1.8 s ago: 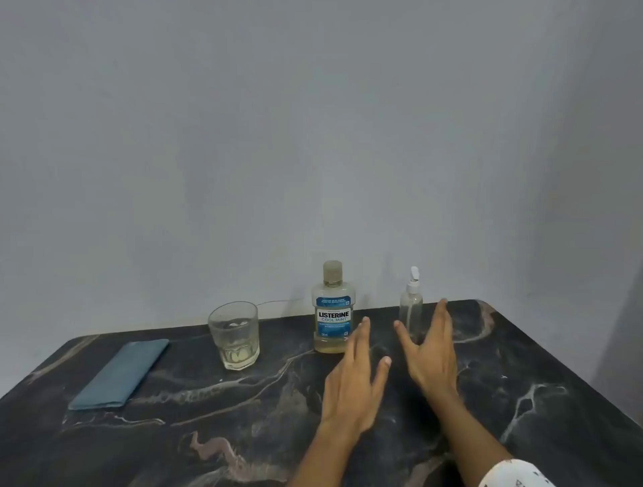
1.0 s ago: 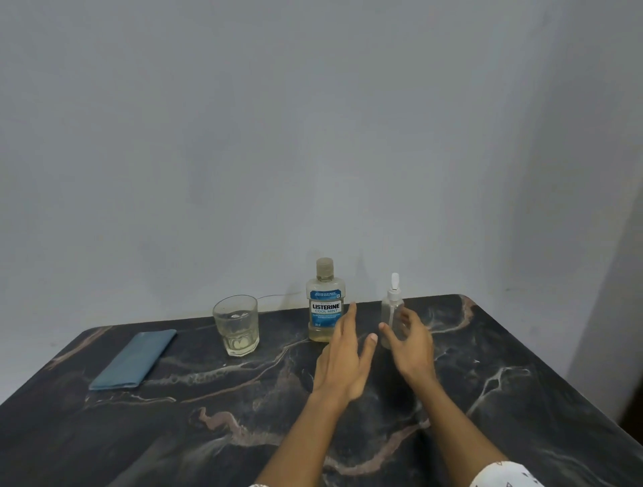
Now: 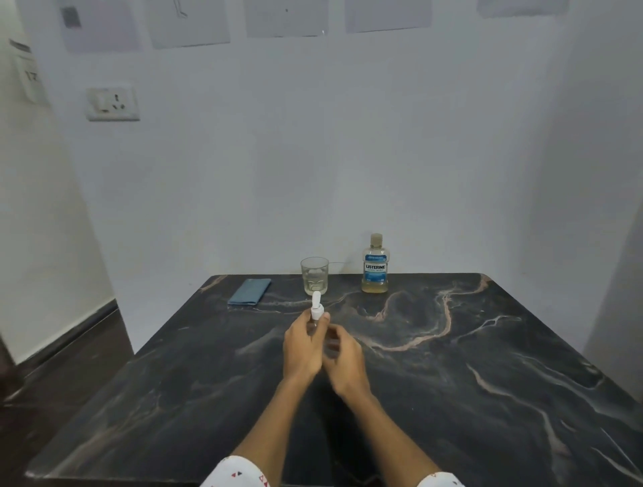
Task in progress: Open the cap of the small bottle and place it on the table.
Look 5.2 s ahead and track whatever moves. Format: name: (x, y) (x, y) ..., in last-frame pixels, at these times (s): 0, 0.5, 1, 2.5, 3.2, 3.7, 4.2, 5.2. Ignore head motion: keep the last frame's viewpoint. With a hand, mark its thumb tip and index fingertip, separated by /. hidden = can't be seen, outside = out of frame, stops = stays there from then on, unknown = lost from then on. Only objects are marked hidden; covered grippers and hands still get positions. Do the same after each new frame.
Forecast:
small clear plastic bottle: (323, 339) (316, 350) (312, 349) (308, 351) (310, 351) (312, 353) (307, 354) (306, 349)
white pump cap with tube: (318, 310) (309, 318) (305, 319) (305, 319) (304, 317) (301, 301) (292, 273) (307, 319)
left hand: (327, 313)/(328, 317) (315, 321)/(313, 316) (317, 326)/(306, 330) (318, 325)/(295, 324) (311, 324)/(308, 319) (310, 305)/(303, 300) (301, 276)/(296, 274) (298, 325)/(304, 316)
right hand: (314, 349)/(322, 326) (306, 355)/(308, 334) (306, 363)/(309, 345) (304, 363)/(311, 347) (303, 364)/(310, 347) (301, 363)/(311, 346) (294, 360)/(311, 343) (294, 361)/(310, 345)

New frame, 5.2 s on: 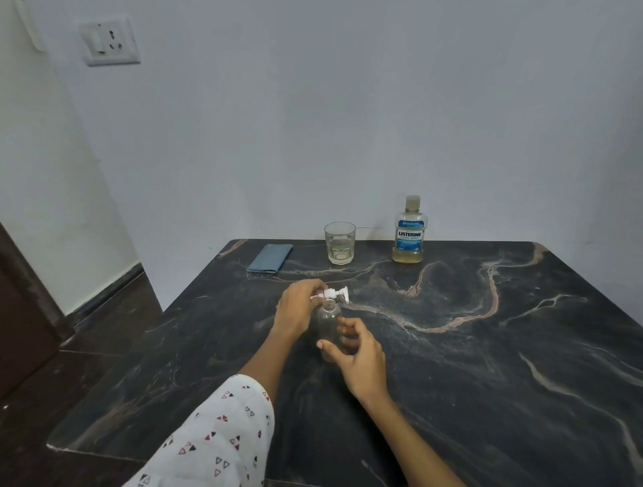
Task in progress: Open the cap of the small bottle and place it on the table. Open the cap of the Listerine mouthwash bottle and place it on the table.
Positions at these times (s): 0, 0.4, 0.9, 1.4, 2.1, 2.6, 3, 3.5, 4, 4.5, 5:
white pump cap with tube: (331, 294) (334, 307) (342, 310) stops
left hand: (321, 300)/(327, 291) (327, 304)/(333, 303) (333, 308)/(341, 307) (332, 309)/(338, 296) (304, 318)/(308, 300) (301, 334)/(304, 313) (331, 358)/(330, 347) (428, 330)/(422, 313) (415, 251)/(393, 245) (399, 255)/(384, 236) (409, 245)/(396, 229)
right hand: (317, 344)/(335, 326) (317, 344)/(334, 323) (317, 344)/(334, 323) (318, 344)/(335, 321) (314, 347)/(337, 317) (315, 358)/(341, 325) (347, 375)/(378, 339) (423, 345)/(455, 322) (421, 269)/(448, 258) (409, 242)/(432, 228) (408, 239)/(420, 226)

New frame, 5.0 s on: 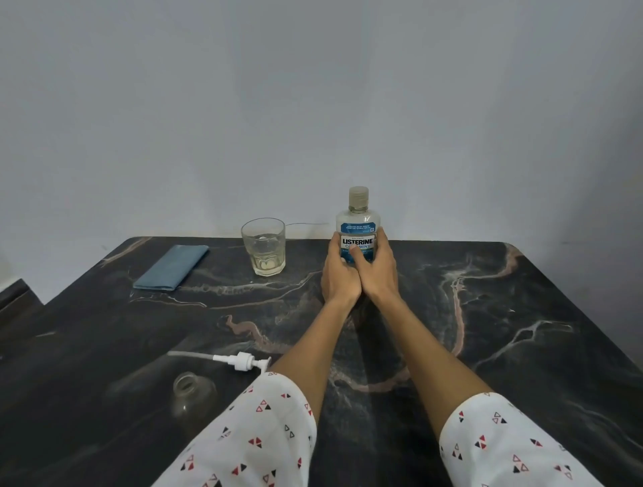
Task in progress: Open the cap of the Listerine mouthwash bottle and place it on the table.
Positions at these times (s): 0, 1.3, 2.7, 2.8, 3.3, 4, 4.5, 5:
Listerine mouthwash bottle: (358, 242) (366, 407) (369, 395) (368, 396) (370, 399) (372, 401) stops
translucent mouthwash cap: (359, 197) (374, 334) (375, 334) (375, 334) (377, 331) (379, 324) (375, 323) (385, 320)
left hand: (354, 254)/(338, 231) (325, 422)/(329, 374) (337, 429)/(323, 377) (336, 430)/(326, 379) (349, 427)/(340, 385) (342, 423)/(336, 381) stops
right hand: (352, 246)/(369, 226) (397, 438)/(403, 366) (433, 409)/(458, 370) (418, 371)/(445, 340) (339, 343)/(354, 315) (332, 351)/(336, 317) (355, 358)/(340, 348) (383, 346)/(336, 339)

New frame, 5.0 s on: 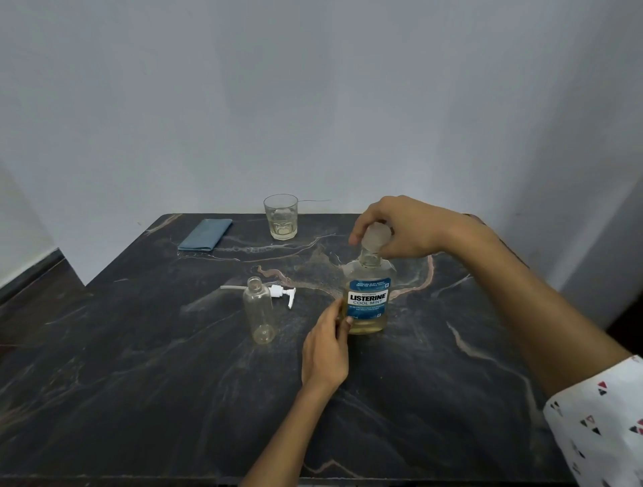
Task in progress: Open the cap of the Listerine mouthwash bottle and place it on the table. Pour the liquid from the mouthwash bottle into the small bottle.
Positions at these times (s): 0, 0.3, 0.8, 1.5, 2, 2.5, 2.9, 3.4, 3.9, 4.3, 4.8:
small clear plastic bottle: (259, 311) (259, 311) (259, 311) (259, 311) (259, 311) (259, 311) (259, 311) (260, 310) (327, 308) (362, 306) (380, 306)
Listerine mouthwash bottle: (368, 297) (368, 298) (367, 296) (368, 296) (368, 296) (369, 297) (369, 297) (368, 294) (388, 297) (431, 306) (443, 299)
translucent mouthwash cap: (376, 237) (382, 232) (472, 315) (488, 326) (493, 324) (497, 327) stops
left hand: (348, 314)/(343, 292) (348, 315)/(342, 293) (348, 315)/(341, 293) (348, 315)/(342, 293) (348, 319)/(340, 294) (308, 353)/(291, 329) (283, 344)/(234, 309) (278, 327)/(249, 296) (341, 329)/(317, 293) (374, 328)/(339, 273) (396, 335)/(369, 284)
right hand: (375, 249)/(348, 245) (381, 250)/(357, 235) (456, 322)/(477, 305) (472, 326)/(506, 313) (477, 327)/(517, 308) (377, 309)/(449, 288) (336, 313)/(419, 271) (334, 315)/(400, 267) (354, 317)/(415, 272) (387, 307)/(450, 281) (410, 300)/(469, 271)

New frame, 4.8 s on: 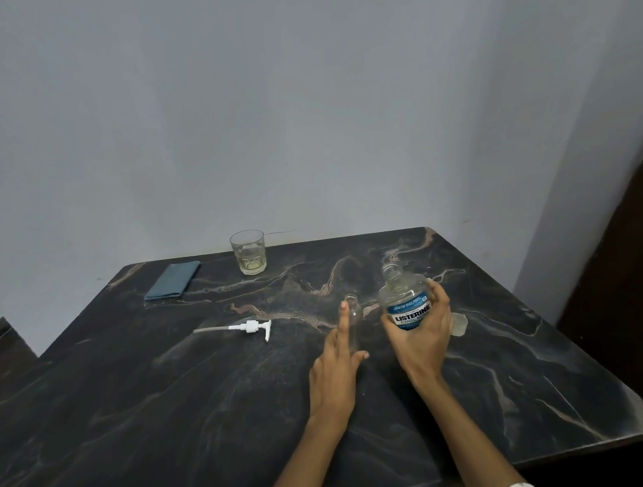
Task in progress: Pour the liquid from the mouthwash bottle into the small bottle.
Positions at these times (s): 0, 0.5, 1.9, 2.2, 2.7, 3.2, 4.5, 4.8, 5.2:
Listerine mouthwash bottle: (407, 307) (408, 294) (417, 299) (417, 298) (421, 293) stops
right hand: (379, 314)/(425, 279) (388, 309)/(416, 265) (395, 301)/(410, 269) (395, 305)/(409, 268) (401, 304)/(411, 263) (402, 304)/(409, 262) (400, 308)/(409, 267) stops

